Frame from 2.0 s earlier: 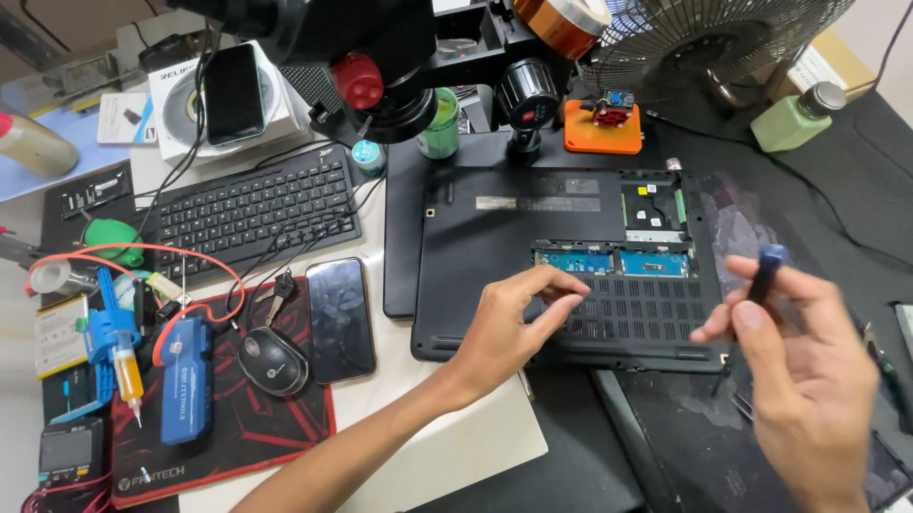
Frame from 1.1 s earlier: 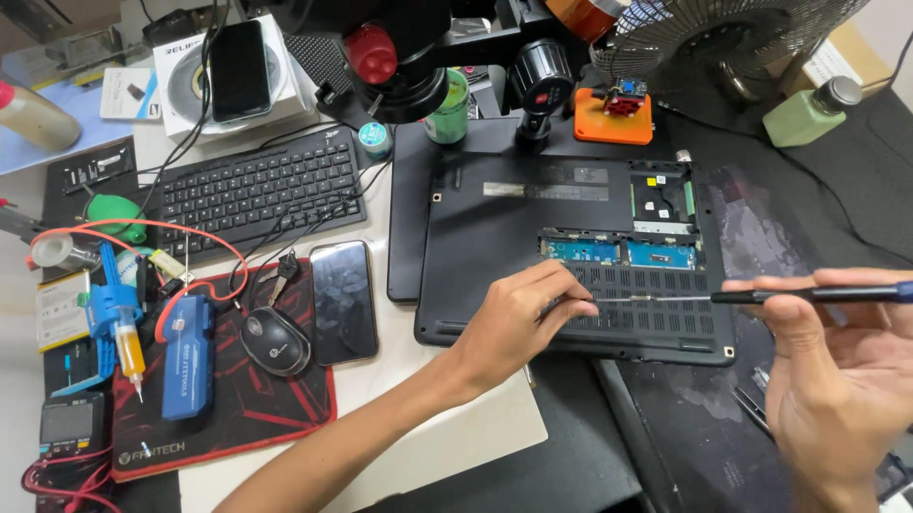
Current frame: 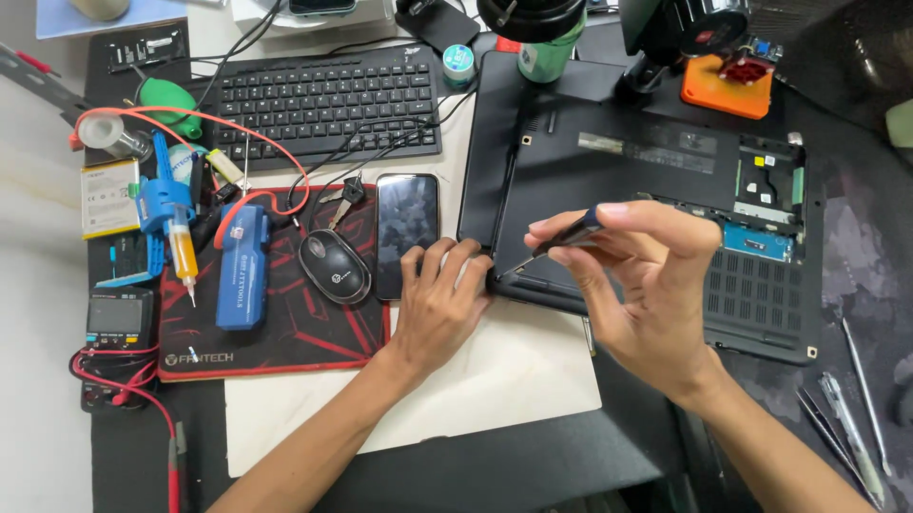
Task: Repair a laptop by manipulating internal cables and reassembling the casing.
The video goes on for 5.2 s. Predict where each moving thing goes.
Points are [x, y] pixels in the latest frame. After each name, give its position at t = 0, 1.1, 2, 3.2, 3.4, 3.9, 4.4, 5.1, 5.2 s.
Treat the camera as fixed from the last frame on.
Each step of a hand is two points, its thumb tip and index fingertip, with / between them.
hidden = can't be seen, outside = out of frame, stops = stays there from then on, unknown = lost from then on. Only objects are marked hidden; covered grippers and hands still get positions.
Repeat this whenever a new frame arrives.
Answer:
black precision screwdriver with blue cap: [553, 242] [523, 260] [525, 249] [536, 277] [529, 266] [531, 252] [518, 259] [517, 262] [524, 259]
right hand: [566, 254]/[617, 211] [526, 271]/[560, 239] [528, 268]/[558, 233] [521, 299]/[566, 268] [527, 285]/[553, 261] [522, 280]/[552, 250] [531, 281]/[541, 252] [519, 286]/[537, 253] [517, 288]/[547, 255]

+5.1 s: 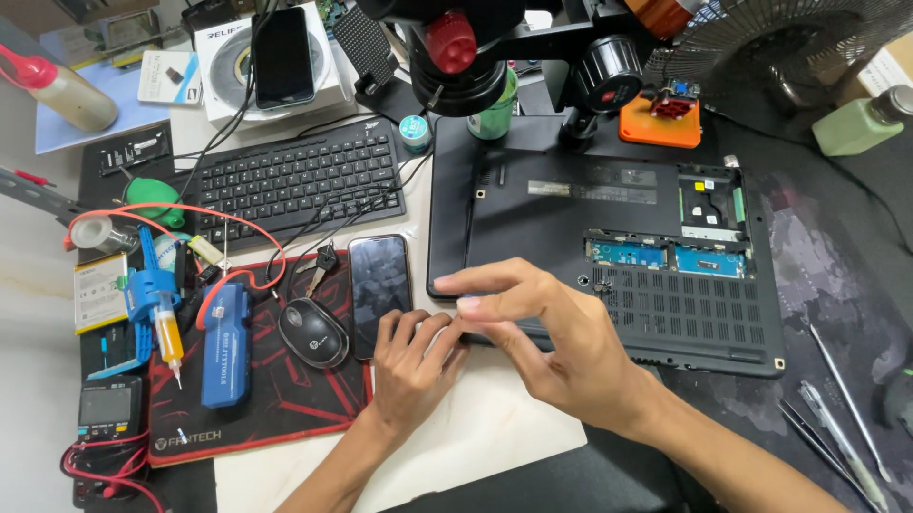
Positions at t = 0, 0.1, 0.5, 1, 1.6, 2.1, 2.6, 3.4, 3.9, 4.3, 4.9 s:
black precision screwdriver with blue cap: [465, 308] [471, 304] [463, 310] [470, 300] [488, 290] [477, 301] [682, 295] [742, 360] [801, 314] [774, 323] [739, 331]
left hand: [462, 345]/[459, 319] [462, 345]/[460, 316] [462, 346]/[458, 320] [462, 345]/[459, 320] [463, 343]/[461, 317] [465, 344]/[465, 313] [476, 362]/[476, 318] [492, 341]/[479, 304] [577, 294]/[584, 262] [590, 297]/[591, 279] [665, 312]/[653, 297]
right hand: [473, 330]/[478, 299] [471, 331]/[487, 300] [476, 331]/[477, 308] [474, 323]/[486, 290] [474, 318]/[499, 288] [487, 322]/[498, 292] [658, 307]/[687, 249] [652, 369]/[665, 315] [767, 314]/[747, 261] [733, 304]/[722, 265] [683, 316]/[686, 294]

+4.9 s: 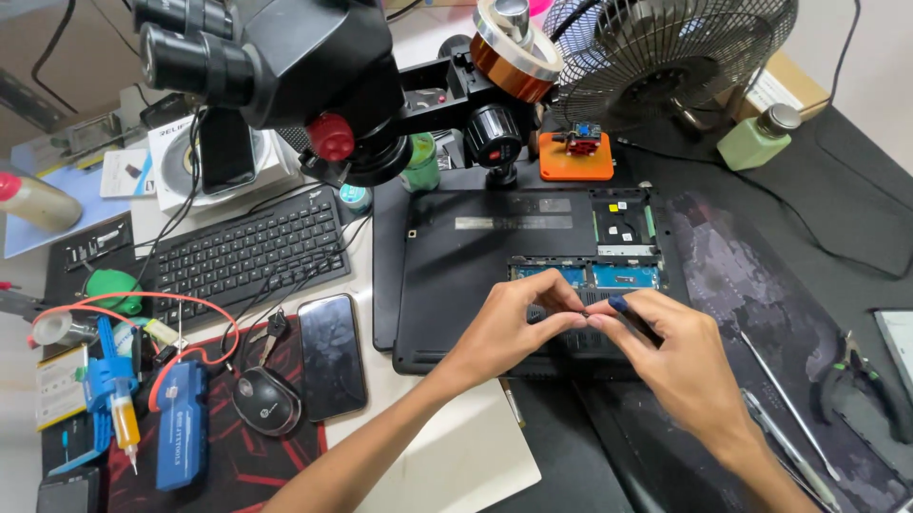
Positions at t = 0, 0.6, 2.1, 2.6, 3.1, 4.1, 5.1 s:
black precision screwdriver with blue cap: [646, 329] [639, 331] [655, 330] [739, 311] [737, 303] [781, 311] [800, 313]
tiny screw: [586, 313] [583, 319] [590, 307] [585, 308] [586, 313] [645, 328] [714, 341]
left hand: [581, 321]/[572, 309] [580, 324]/[569, 316] [578, 315]/[584, 306] [579, 317]/[570, 313] [577, 314]/[575, 312] [622, 362]/[602, 289] [675, 358]/[672, 329]
right hand: [596, 323]/[599, 302] [597, 333]/[600, 318] [607, 330]/[612, 309] [762, 312]/[780, 295] [777, 301]/[796, 288] [815, 306]/[803, 283] [806, 318]/[890, 291]

